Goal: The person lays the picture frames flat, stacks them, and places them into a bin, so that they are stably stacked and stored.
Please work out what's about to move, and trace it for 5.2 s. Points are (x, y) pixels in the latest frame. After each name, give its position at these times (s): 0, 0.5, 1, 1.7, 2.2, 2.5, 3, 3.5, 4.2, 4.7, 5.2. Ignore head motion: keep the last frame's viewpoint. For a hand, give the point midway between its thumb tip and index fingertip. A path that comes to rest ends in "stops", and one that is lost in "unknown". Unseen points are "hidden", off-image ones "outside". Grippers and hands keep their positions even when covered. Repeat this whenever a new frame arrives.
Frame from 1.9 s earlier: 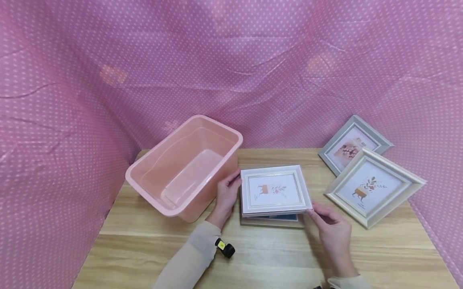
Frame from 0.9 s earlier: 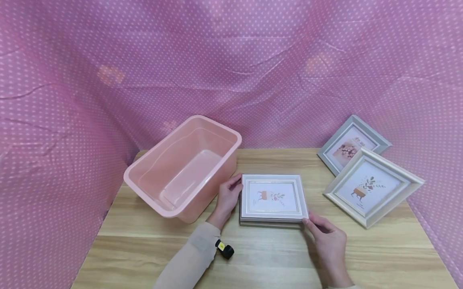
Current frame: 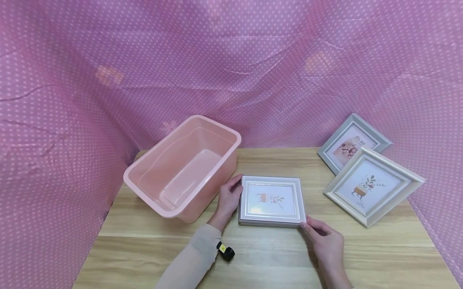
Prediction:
left hand: (239, 180) (239, 181) (238, 179) (240, 174) (246, 173) (251, 172) (262, 174) unknown
right hand: (299, 220) (299, 219) (303, 216) (323, 203) (336, 197) (342, 196) (354, 194) (367, 191) (389, 190) (408, 190) (419, 190)

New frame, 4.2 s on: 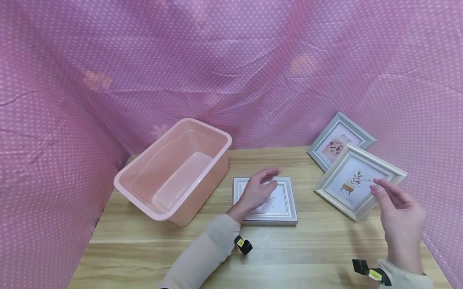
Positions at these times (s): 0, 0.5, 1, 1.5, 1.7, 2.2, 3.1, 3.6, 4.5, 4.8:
cream picture frame with deer print: (356, 181) (356, 181) (356, 181) (356, 181) (356, 182) (356, 182) (356, 178) (348, 177) (327, 175) (318, 173)
left hand: (275, 176) (284, 180) (292, 183) (296, 184) (296, 185) (293, 184) (294, 182) (295, 181) (286, 177) (281, 173)
right hand: (373, 183) (390, 183) (400, 183) (395, 179) (394, 179) (394, 179) (400, 170) (389, 164) (365, 157) (354, 154)

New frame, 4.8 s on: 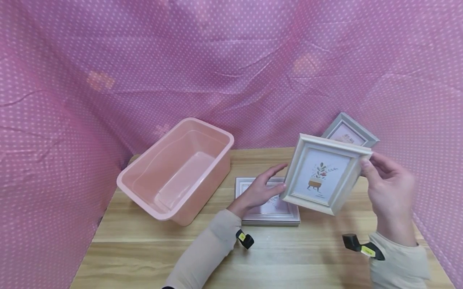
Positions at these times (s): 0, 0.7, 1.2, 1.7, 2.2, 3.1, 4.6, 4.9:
cream picture frame with deer print: (321, 174) (310, 176) (305, 179) (305, 177) (306, 177) (301, 176) (281, 173) (279, 175)
left hand: (284, 174) (275, 176) (272, 179) (273, 184) (269, 191) (261, 197) (235, 179) (233, 178)
right hand: (358, 155) (344, 155) (338, 158) (338, 156) (339, 157) (337, 155) (321, 173) (319, 177)

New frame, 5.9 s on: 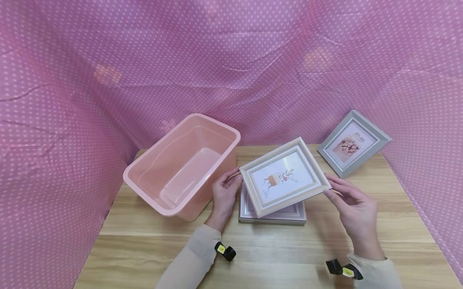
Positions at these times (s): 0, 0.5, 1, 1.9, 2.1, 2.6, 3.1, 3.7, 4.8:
cream picture frame with deer print: (282, 177) (279, 179) (277, 182) (272, 190) (271, 192) stops
right hand: (323, 188) (318, 195) (313, 202) (302, 212) (300, 212) (299, 214) (300, 214) (330, 195) (363, 164)

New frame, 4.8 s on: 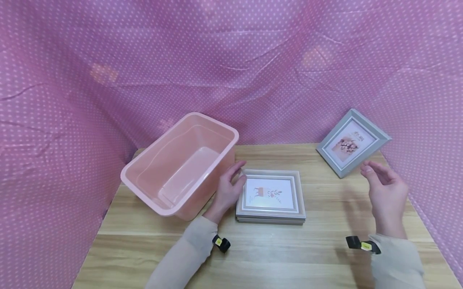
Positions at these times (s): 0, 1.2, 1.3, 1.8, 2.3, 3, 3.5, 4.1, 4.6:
gray-green picture frame with flower print: (350, 143) (350, 143) (350, 143) (350, 144) (348, 144) (345, 147) (336, 152) (325, 158) (317, 164)
left hand: (242, 168) (255, 164) (255, 164) (258, 164) (258, 165) (262, 164) (272, 162) (280, 159) (282, 158)
right hand: (362, 163) (375, 150) (373, 150) (369, 150) (370, 150) (371, 148) (365, 150) (353, 152) (346, 153)

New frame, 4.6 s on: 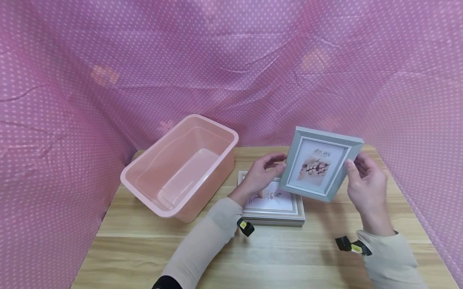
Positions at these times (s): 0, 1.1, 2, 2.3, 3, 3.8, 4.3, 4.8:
gray-green picture frame with flower print: (316, 165) (308, 168) (311, 167) (312, 166) (309, 163) (303, 166) (296, 167) (294, 168)
left hand: (281, 159) (277, 161) (275, 175) (274, 184) (268, 182) (260, 181) (251, 175) (247, 174)
right hand: (345, 154) (335, 157) (339, 156) (342, 156) (341, 152) (342, 154) (339, 156) (335, 162)

